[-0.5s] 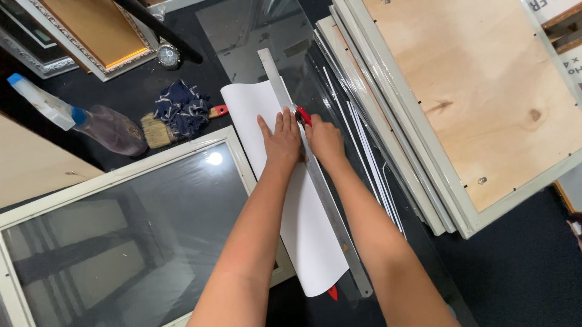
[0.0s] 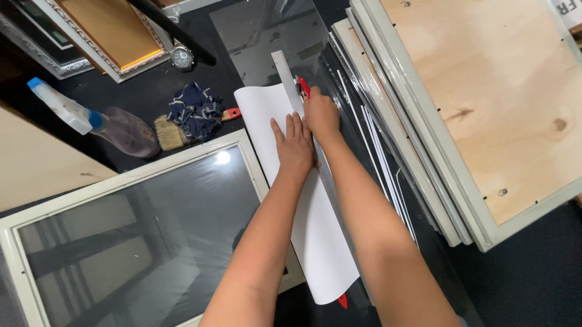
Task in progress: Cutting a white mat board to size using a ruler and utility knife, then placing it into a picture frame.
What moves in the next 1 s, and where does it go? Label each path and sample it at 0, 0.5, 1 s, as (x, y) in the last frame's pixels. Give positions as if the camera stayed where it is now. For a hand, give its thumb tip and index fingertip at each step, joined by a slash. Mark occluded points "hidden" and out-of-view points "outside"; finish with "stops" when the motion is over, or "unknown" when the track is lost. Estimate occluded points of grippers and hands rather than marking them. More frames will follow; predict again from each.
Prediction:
red utility knife: (304, 88) (308, 107) (316, 130)
left hand: (315, 156)/(305, 120) (306, 146)/(304, 119) (302, 142)/(302, 120)
right hand: (307, 98)/(311, 99) (310, 118)/(315, 117) (319, 141)/(323, 140)

